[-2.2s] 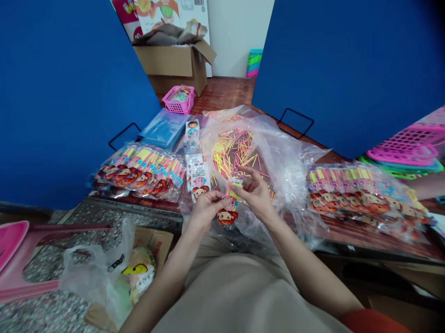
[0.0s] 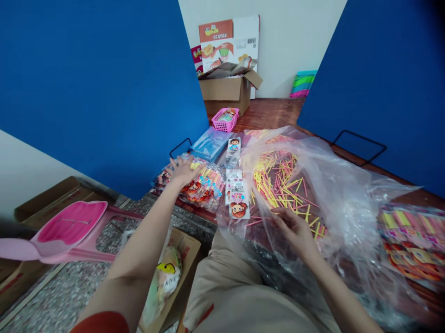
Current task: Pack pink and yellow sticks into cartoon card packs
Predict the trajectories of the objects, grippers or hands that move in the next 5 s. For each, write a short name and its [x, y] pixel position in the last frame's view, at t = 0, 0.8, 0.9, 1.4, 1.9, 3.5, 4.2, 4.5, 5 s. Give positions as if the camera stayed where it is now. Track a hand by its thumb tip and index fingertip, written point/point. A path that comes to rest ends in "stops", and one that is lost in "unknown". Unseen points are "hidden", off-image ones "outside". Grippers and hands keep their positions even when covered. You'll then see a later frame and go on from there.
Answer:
cartoon girl card pack: [238, 199] [238, 199] [238, 199] [238, 197] [237, 196] [260, 219] [269, 227] [271, 228] [274, 229]
bunch of pink and yellow sticks: hidden hidden hidden hidden hidden hidden [306, 193] [320, 184] [306, 185]
left hand: [201, 165]/[189, 156] [208, 162]/[192, 149] [221, 165]/[211, 159] [236, 190]/[230, 190] [231, 179]/[230, 180] [265, 196]/[259, 203] [278, 204]/[270, 207] [282, 207]/[275, 213] [287, 208]/[281, 212]
right hand: [274, 217]/[272, 214] [288, 212]/[284, 207] [296, 209]/[292, 205] [297, 209]/[293, 205] [300, 197]/[295, 194] [281, 188]/[285, 193] [304, 183]/[304, 190] [316, 177]/[311, 182] [303, 183]/[293, 186]

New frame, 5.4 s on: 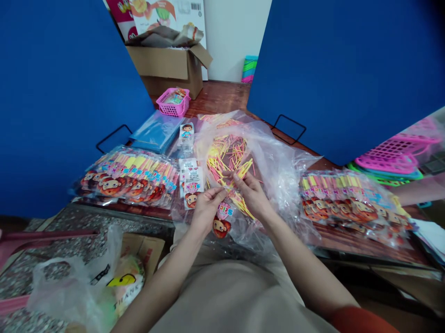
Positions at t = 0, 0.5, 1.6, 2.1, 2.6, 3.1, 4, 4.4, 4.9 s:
cartoon girl card pack: [224, 214] [229, 205] [228, 204] [235, 195] [232, 203] [233, 206] [211, 204] [214, 205] [219, 208]
bunch of pink and yellow sticks: [239, 175] [236, 178] [231, 192] [238, 184] [235, 191] [238, 195] [214, 193] [217, 194] [223, 199]
left hand: [230, 192]/[228, 192] [232, 184]/[233, 185] [224, 180]/[230, 182] [240, 195]/[234, 187] [240, 200]/[234, 200] [241, 203]/[235, 200] [212, 192]/[206, 191] [216, 193]/[209, 193] [222, 196]/[218, 199]
right hand: [236, 175]/[228, 176] [244, 168]/[233, 172] [236, 179]/[240, 183] [242, 171]/[246, 177] [239, 185]/[244, 185] [243, 179]/[244, 185] [238, 179]/[239, 182] [235, 174]/[238, 175] [234, 179]/[236, 179]

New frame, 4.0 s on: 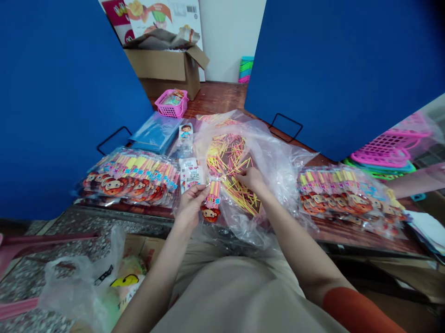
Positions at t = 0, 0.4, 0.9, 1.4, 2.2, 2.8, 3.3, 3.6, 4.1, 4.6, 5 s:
cartoon girl card pack: [212, 201] [215, 202] [219, 205] [219, 206] [228, 208] [226, 216] [188, 197] [165, 185] [167, 184] [170, 188] [170, 188]
cartoon girl card pack: [191, 179] [191, 179] [191, 179] [191, 179] [191, 179] [191, 179] [191, 179] [191, 179] [191, 179] [184, 191] [182, 188]
bunch of pink and yellow sticks: [214, 190] [217, 191] [223, 196] [223, 197] [232, 198] [230, 206] [189, 188] [167, 176] hidden hidden hidden
left hand: [212, 188]/[207, 189] [216, 190]/[210, 190] [223, 192]/[219, 196] [223, 192]/[220, 196] [231, 195]/[229, 195] [230, 200]/[228, 201] [184, 186]/[184, 186] [162, 183]/[163, 174] [176, 181]/[179, 175] [189, 180]/[187, 179] [181, 176]/[184, 177]
right hand: [238, 176]/[238, 179] [234, 172]/[237, 173] [234, 177]/[236, 176] [245, 156]/[245, 158] [235, 177]/[238, 171] [233, 191]/[226, 184] [236, 183]/[238, 173] [219, 199]/[216, 197] [212, 202]/[204, 202] [218, 199]/[210, 198] [226, 193]/[219, 192]

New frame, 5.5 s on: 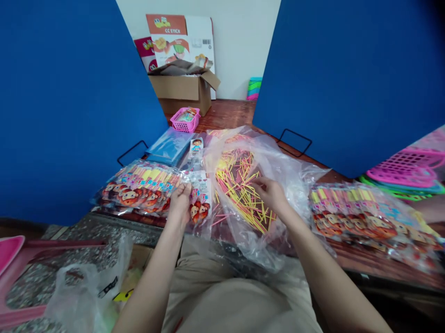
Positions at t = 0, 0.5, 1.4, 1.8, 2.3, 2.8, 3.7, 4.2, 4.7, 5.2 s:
cartoon girl card pack: [195, 203] [200, 207] [221, 227] [227, 224] [233, 229] [237, 228] [239, 224] [240, 225] [237, 221] [236, 221]
bunch of pink and yellow sticks: hidden hidden hidden hidden [270, 186] [256, 193] [242, 208] [243, 212] [239, 208] [238, 207]
left hand: [194, 182]/[191, 189] [204, 193]/[201, 197] [223, 202]/[218, 208] [231, 204]/[227, 204] [241, 208]/[239, 208] [243, 207]/[240, 206] [240, 203]/[240, 204] [240, 204]/[240, 206] [248, 218]/[243, 217] [246, 216]/[240, 217]
right hand: [253, 186]/[249, 185] [242, 202]/[243, 202] [252, 192]/[251, 184] [246, 194]/[249, 201] [271, 179]/[260, 183] [248, 189]/[241, 195] [246, 197]/[242, 202] [243, 198]/[247, 205] [243, 195]/[247, 200] [241, 206]/[244, 195]

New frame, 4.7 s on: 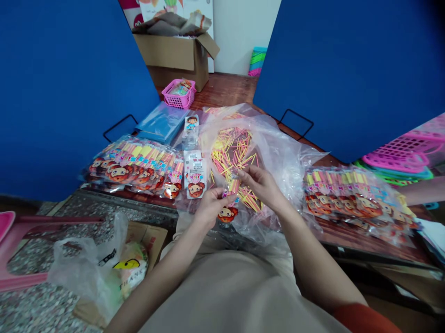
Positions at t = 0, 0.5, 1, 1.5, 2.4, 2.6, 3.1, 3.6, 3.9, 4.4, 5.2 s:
cartoon girl card pack: [229, 200] [229, 199] [226, 199] [222, 200] [219, 202] [223, 204] [227, 208] [227, 209] [227, 212] [214, 208] [170, 171]
bunch of pink and yellow sticks: [233, 187] [231, 186] [228, 186] [225, 185] [224, 191] [229, 193] [234, 197] [235, 198] [235, 201] [221, 196] hidden
left hand: [241, 197]/[236, 196] [239, 194]/[233, 196] [236, 192]/[232, 192] [231, 191]/[228, 192] [224, 188]/[220, 188] [229, 190]/[226, 192] [235, 191]/[231, 196] [236, 191]/[233, 198] [235, 192]/[234, 196] [218, 188]/[217, 191] [171, 164]/[175, 159]
right hand: [237, 174]/[241, 180] [234, 185]/[238, 175] [231, 187]/[234, 168] [233, 180]/[235, 169] [241, 177]/[243, 179] [265, 156]/[264, 160] [264, 162]/[265, 165] [259, 166]/[261, 169] [242, 184]/[242, 185] [238, 188]/[236, 180] [236, 192]/[234, 192]

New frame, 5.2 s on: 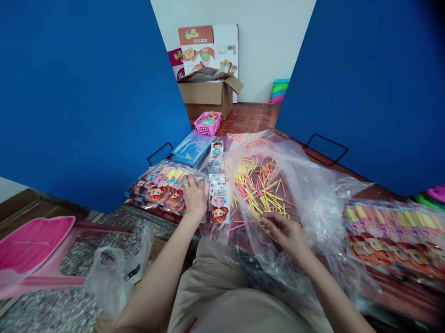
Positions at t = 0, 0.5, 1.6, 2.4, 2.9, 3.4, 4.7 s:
cartoon girl card pack: [198, 192] [197, 203] stops
cartoon girl card pack: [219, 203] [219, 203] [219, 187] [221, 190] [222, 192] [222, 190] [214, 193]
left hand: [200, 187]/[203, 181] [220, 193]/[212, 193] [228, 190]/[214, 188] unknown

